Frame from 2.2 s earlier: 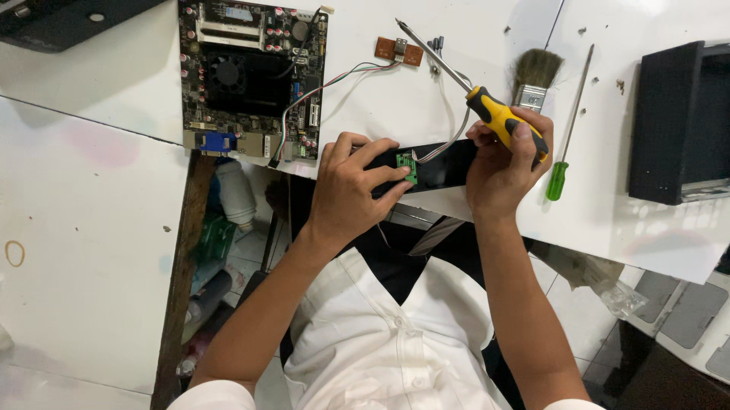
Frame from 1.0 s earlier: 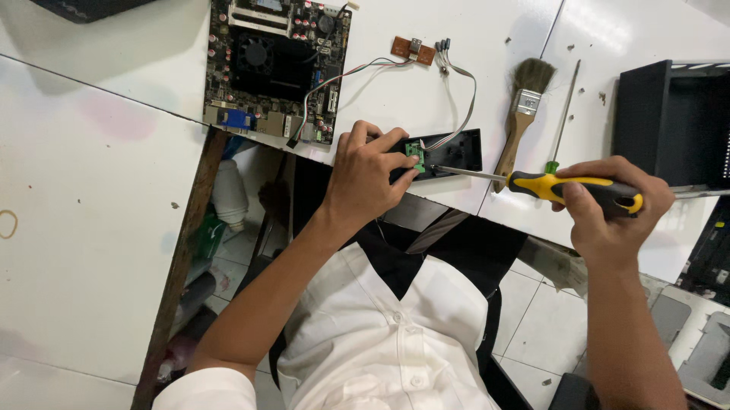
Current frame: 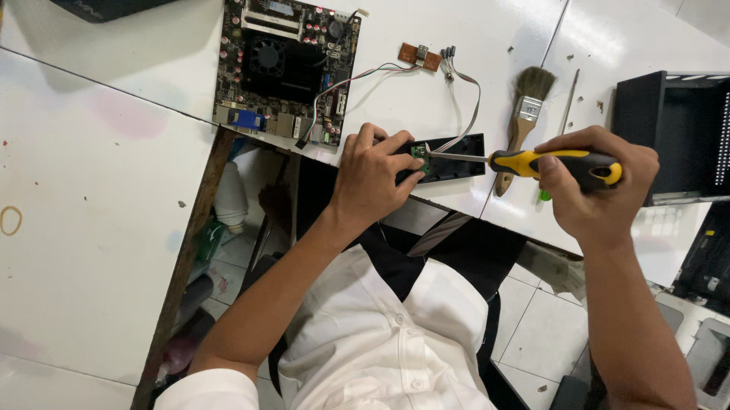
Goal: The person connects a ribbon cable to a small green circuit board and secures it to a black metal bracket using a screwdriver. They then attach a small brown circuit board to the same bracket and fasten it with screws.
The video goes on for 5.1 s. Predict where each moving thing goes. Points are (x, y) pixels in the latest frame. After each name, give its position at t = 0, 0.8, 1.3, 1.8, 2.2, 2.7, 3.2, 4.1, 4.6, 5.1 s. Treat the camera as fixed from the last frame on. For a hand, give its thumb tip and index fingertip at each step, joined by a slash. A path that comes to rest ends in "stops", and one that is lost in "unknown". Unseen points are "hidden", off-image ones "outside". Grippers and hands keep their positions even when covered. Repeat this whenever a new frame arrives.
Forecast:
yellow and black screwdriver: (522, 164) (526, 178) (518, 175) (493, 145) (489, 155) (486, 170) (484, 159) (473, 161) (479, 156) (478, 164)
left hand: (422, 173)/(419, 168) (422, 173)/(418, 168) (422, 174)/(417, 170) (421, 173)/(417, 169) (422, 174)/(417, 169) (422, 172)/(417, 167) (422, 172)/(417, 166) (420, 161)/(417, 167) (407, 157)/(418, 141) (417, 159)/(421, 136)
right hand: (541, 151)/(543, 152) (542, 167)/(543, 168) (529, 167)/(534, 166) (489, 150)/(521, 118) (488, 157)/(506, 130) (495, 198)/(470, 152) (494, 136)/(506, 138) (473, 173)/(462, 149) (480, 163)/(490, 133) (493, 190)/(467, 147)

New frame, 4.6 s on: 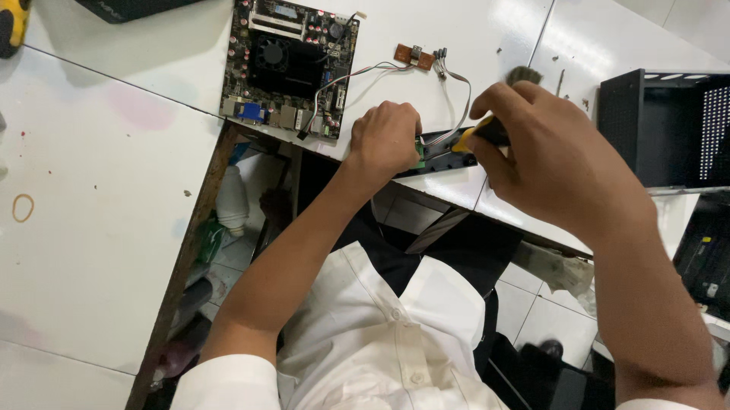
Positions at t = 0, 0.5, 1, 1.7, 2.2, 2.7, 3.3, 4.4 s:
yellow and black screwdriver: (469, 138) (468, 145) (466, 138) (476, 138) (474, 124) (455, 110) (481, 99) (473, 111)
long black bracket panel: (427, 154) (425, 151) (424, 149) (425, 149) (428, 135) (421, 139) stops
small green circuit board with ribbon cable: (420, 150) (417, 150) (415, 148) (415, 149) (422, 135) stops
left hand: (404, 151)/(415, 137) (414, 154)/(417, 133) (417, 158)/(414, 131) (416, 156)/(415, 131) (423, 141)/(425, 113) stops
right hand: (469, 143)/(478, 116) (483, 169)/(458, 129) (467, 113)/(488, 105) (477, 128)/(487, 102) (466, 97)/(468, 88) (434, 139)/(449, 101) (509, 57)/(459, 101) (494, 83)/(454, 105)

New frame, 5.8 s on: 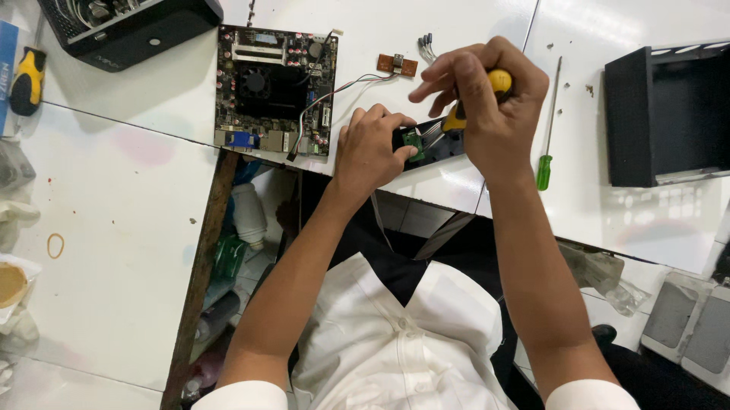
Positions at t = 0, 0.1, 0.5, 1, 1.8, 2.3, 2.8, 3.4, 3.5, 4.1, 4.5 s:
yellow and black screwdriver: (459, 115) (467, 111) (452, 110) (441, 115) (443, 133) (445, 142) (454, 159) (447, 151) (449, 153) (468, 139) (466, 141)
right hand: (461, 58)/(455, 84) (474, 54)/(471, 84) (476, 69)/(452, 26) (455, 69)/(415, 75) (454, 152)/(425, 111) (440, 133)/(482, 126) (453, 152)/(505, 163) (440, 135)/(463, 127) (445, 160)/(447, 122) (472, 142)/(477, 116) (463, 135)/(474, 118)

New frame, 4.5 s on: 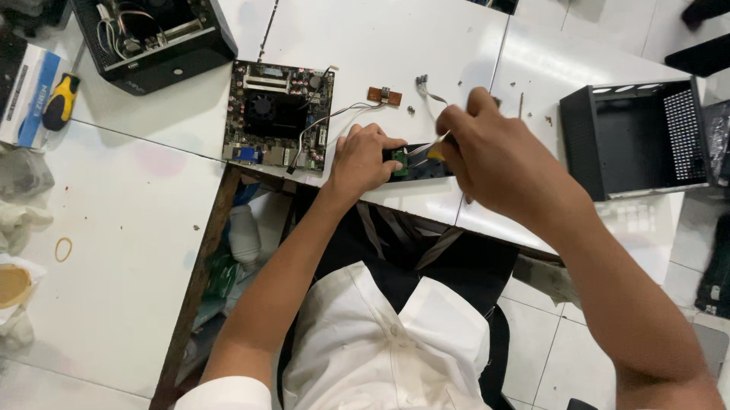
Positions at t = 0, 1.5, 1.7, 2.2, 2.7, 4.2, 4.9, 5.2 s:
right hand: (436, 145)/(445, 132) (438, 120)/(445, 101) (450, 166)/(420, 146) (426, 127)/(449, 109) (454, 157)/(444, 124) (453, 132)/(453, 99) (441, 156)/(431, 128) (442, 154)/(428, 116)

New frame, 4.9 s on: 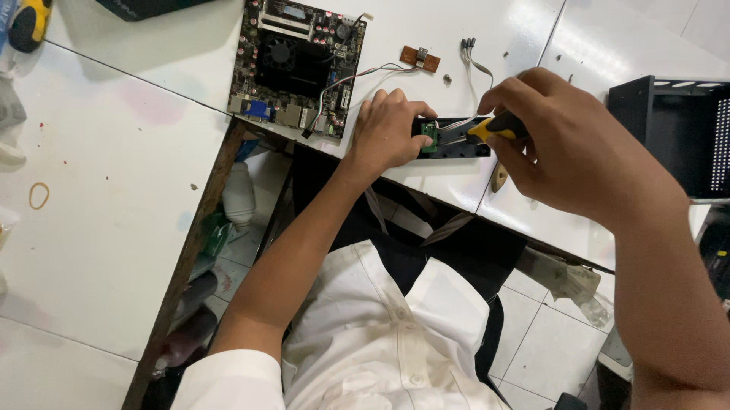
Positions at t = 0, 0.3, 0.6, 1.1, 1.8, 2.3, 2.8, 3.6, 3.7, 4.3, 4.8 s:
yellow and black screwdriver: (489, 130) (490, 128) (489, 129) (492, 132) (492, 131) (488, 126) (571, 115) (589, 97) (569, 99) (537, 101) (532, 105)
left hand: (432, 141)/(433, 117) (431, 141)/(433, 117) (432, 141)/(434, 117) (431, 141)/(433, 118) (431, 140)/(433, 117) (432, 141)/(434, 117) (432, 133)/(433, 108) (439, 142)/(437, 106) (431, 165)/(440, 115) (420, 70)/(436, 33) (430, 61)/(446, 42)
right hand: (492, 141)/(485, 106) (495, 139)/(485, 91) (496, 140)/(489, 94) (488, 129)/(497, 93) (500, 150)/(496, 95) (488, 131)/(498, 91) (600, 117)/(613, 97) (589, 117)/(619, 118) (568, 115)/(591, 119) (535, 120)/(552, 132) (533, 126)/(547, 129)

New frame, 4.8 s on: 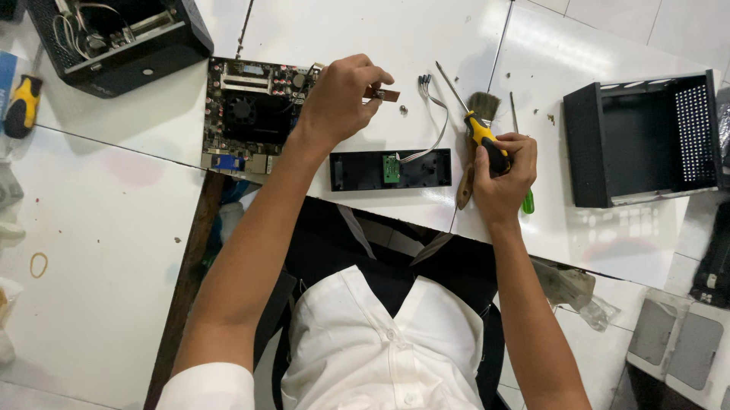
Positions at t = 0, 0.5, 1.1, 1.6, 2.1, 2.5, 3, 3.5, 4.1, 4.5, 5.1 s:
yellow and black screwdriver: (477, 129) (479, 137) (459, 153) (438, 150) stops
long black bracket panel: (390, 170) (390, 170) (390, 170) (362, 170) (371, 174) (370, 174) (371, 171) (371, 169) (365, 171) stops
small green circuit board with ribbon cable: (390, 169) (390, 169) (390, 169) (368, 165) (370, 178) (370, 178) (370, 170) (372, 169) (370, 166) (369, 164) (368, 176)
small brown circuit board with wires: (381, 93) (418, 110) (438, 202) (436, 193) (466, 172) (440, 171) (402, 167) (399, 162) (490, 148) (488, 163) (408, 180)
left hand: (379, 99)/(389, 81) (415, 129)/(405, 91) (430, 211)/(428, 180) (425, 191)/(421, 164) (382, 198)/(391, 168) (382, 201)/(382, 179) (383, 192)/(385, 180) (383, 194)/(382, 179) (436, 132)/(420, 122) (442, 137)/(442, 86) (346, 100)/(357, 78)
right hand: (484, 146)/(497, 148) (480, 150)/(494, 147) (447, 216)/(454, 181) (439, 203)/(441, 183) (467, 184)/(473, 167) (445, 183)/(449, 167) (416, 176)/(410, 160) (412, 173)/(410, 156) (482, 159)/(491, 144) (482, 174)/(493, 161) (412, 191)/(417, 175)

